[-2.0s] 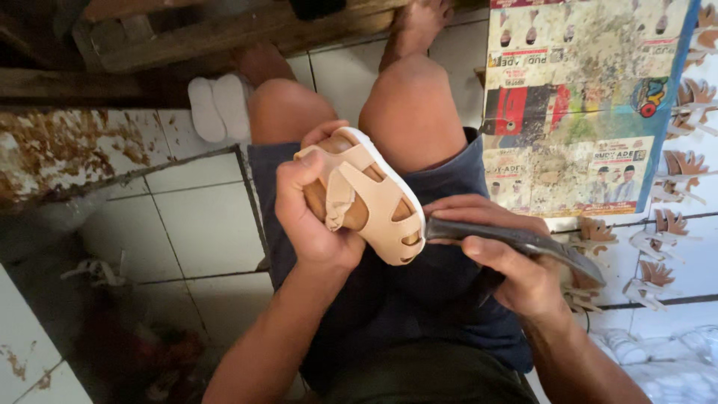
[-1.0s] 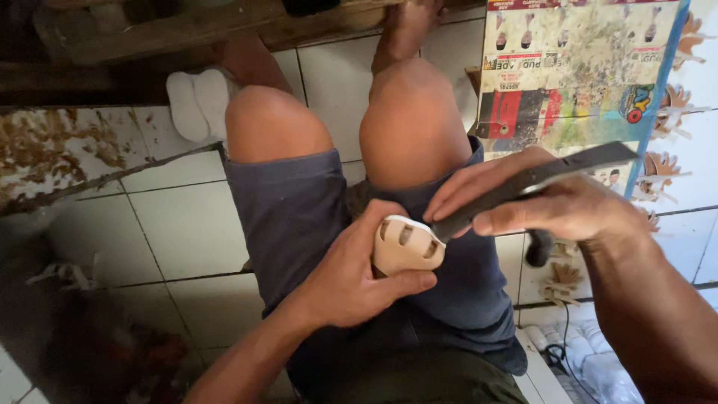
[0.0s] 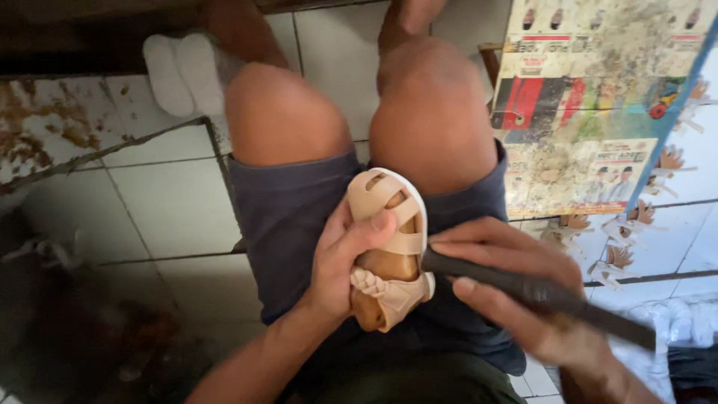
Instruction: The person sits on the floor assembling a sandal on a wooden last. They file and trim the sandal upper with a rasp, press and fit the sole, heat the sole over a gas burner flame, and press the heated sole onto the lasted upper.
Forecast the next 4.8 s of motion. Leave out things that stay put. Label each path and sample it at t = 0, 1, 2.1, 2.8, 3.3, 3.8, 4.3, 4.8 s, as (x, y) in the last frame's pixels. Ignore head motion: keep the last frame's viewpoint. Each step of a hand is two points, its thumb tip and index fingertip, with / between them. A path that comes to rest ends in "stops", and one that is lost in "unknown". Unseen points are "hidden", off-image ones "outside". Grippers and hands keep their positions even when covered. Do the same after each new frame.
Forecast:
black metal cobbler's hammer: (533, 294) (527, 298) (526, 240) (560, 218) (585, 199) (590, 206) (606, 146) (585, 312)
beige sandal with white sole on a wooden last: (388, 249) (385, 238) (385, 250) (394, 246) (410, 243) (417, 244) (406, 267) (320, 219)
left hand: (383, 215)/(395, 192) (391, 223)/(394, 193) (381, 223)/(396, 197) (415, 251)/(404, 206) (438, 271)/(414, 221) (445, 272)/(417, 222) (438, 284)/(406, 226) (347, 245)/(165, 111)
right hand: (465, 286)/(443, 256) (459, 289)/(440, 261) (476, 244)/(446, 218) (496, 240)/(462, 211) (513, 240)/(476, 211) (499, 246)/(466, 222) (497, 231)/(465, 212) (580, 317)/(513, 230)

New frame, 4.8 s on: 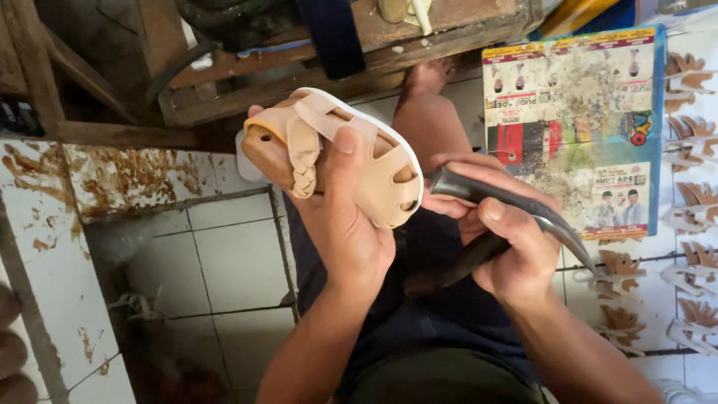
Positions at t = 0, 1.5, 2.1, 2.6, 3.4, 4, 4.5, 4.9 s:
black metal cobbler's hammer: (510, 211) (567, 262) (578, 264) (607, 252) (496, 192) (491, 172) (491, 164) (506, 158)
beige sandal with white sole on a wooden last: (334, 157) (332, 179) (344, 214) (404, 223) (381, 194) (383, 192) stops
left hand: (342, 146)/(263, 112) (383, 199)/(281, 148) (385, 244)/(397, 194) (416, 265)/(407, 177) (375, 197)/(379, 149) (383, 195)/(393, 150) (384, 205)/(393, 156) (396, 217)/(399, 163)
right hand: (500, 206)/(458, 170) (508, 260)/(485, 213) (512, 272)/(486, 231) (509, 265)/(480, 229) (452, 211)/(434, 198) (447, 201)/(427, 190) (456, 187)/(435, 181) (460, 195)/(442, 186)

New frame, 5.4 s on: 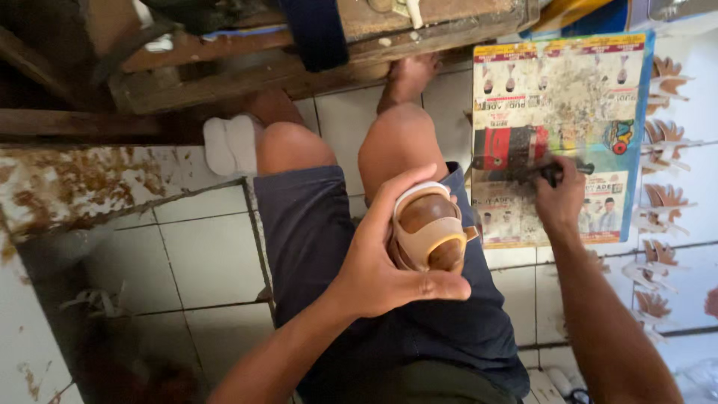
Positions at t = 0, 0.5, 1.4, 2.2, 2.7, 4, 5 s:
beige sandal with white sole on a wooden last: (430, 230) (451, 239) (433, 311) (359, 148) (368, 179) (369, 251) (405, 282)
left hand: (461, 297)/(433, 176) (492, 296)/(453, 172) (468, 368)/(452, 279) (366, 172)/(353, 106) (366, 170)/(366, 140) (352, 266)/(324, 192) (421, 278)/(391, 263)
right hand: (539, 171)/(550, 152) (445, 285)/(477, 223) (450, 368)/(436, 237) (384, 185)/(402, 77) (380, 172)/(373, 115) (439, 257)/(401, 202) (432, 350)/(408, 250)

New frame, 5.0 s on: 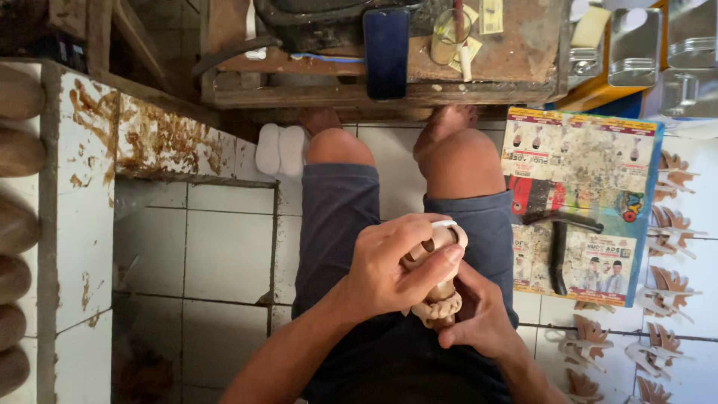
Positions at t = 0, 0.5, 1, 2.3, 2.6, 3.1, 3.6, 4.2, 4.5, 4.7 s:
beige sandal with white sole on a wooden last: (435, 269) (435, 268) (430, 267) (628, 239) (623, 242) (643, 221) (525, 182) (512, 219) (476, 284) (446, 227)
left hand: (458, 255)/(439, 232) (453, 251)/(430, 230) (443, 251)/(423, 227) (440, 247)/(450, 213) (438, 243)/(451, 217) (458, 233)/(467, 213) (541, 173)/(545, 150) (516, 215)/(503, 191) (434, 287)/(524, 268) (430, 254)/(431, 184)
right hand: (448, 341)/(433, 256) (451, 337)/(432, 257) (444, 340)/(428, 256) (654, 249)/(633, 241) (640, 256)/(679, 263) (651, 244)/(626, 225) (544, 213)/(509, 193) (525, 223)/(526, 182) (519, 242)/(493, 195) (509, 248)/(465, 196)

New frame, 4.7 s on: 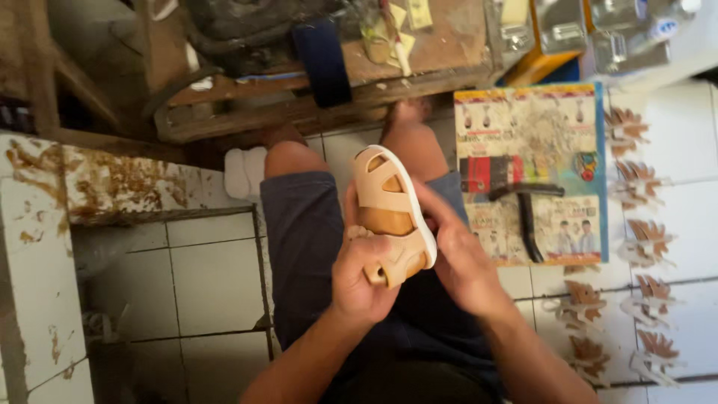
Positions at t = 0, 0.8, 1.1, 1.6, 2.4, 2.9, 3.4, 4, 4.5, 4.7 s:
beige sandal with white sole on a wooden last: (393, 217) (387, 212) (404, 251) (397, 254) (392, 261) (395, 263) (391, 245) (266, 216) (130, 342) outside
left hand: (379, 244)/(374, 178) (384, 210)/(353, 175) (421, 262)/(388, 194) (414, 266)/(387, 225) (393, 244)/(353, 222) (389, 242)/(367, 229) (390, 237)/(372, 192) (304, 241)/(219, 209) (125, 377)/(91, 318) outside/(33, 374)
right hand: (449, 224)/(409, 184) (422, 271)/(420, 198) (430, 306)/(422, 220) (423, 320)/(421, 226) (424, 326)/(414, 235) (419, 326)/(409, 238) (420, 310)/(412, 227) (327, 259)/(304, 194) (204, 246)/(153, 201) (3, 259)/outside

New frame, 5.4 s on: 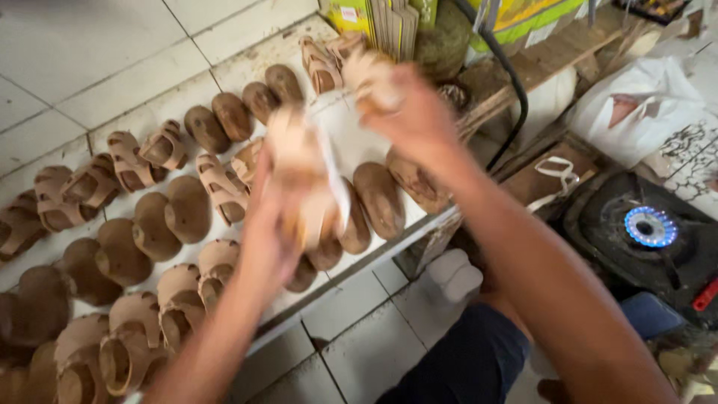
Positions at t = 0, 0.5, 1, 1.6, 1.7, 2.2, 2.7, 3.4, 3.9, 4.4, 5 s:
beige sandal with white sole on a wooden last: (305, 180) (353, 108) (366, 116) (366, 116) (366, 116) hidden hidden hidden hidden hidden hidden
beige soleless sandal upper on a wooden last: (374, 81) (634, 267) (699, 242) (620, 288) (604, 325) outside outside outside outside outside outside
left hand: (293, 193)/(280, 145) (363, 90)/(364, 98) (546, 319)/(561, 280) (552, 295)/(545, 263) (566, 313)/(564, 277) outside outside outside outside (493, 285)/(494, 270) (471, 279)/(458, 269)
right hand: (362, 118)/(388, 76) (672, 315)/(660, 266) outside/(704, 233) (656, 324)/(637, 296) (610, 389)/(617, 336) outside outside outside outside outside outside

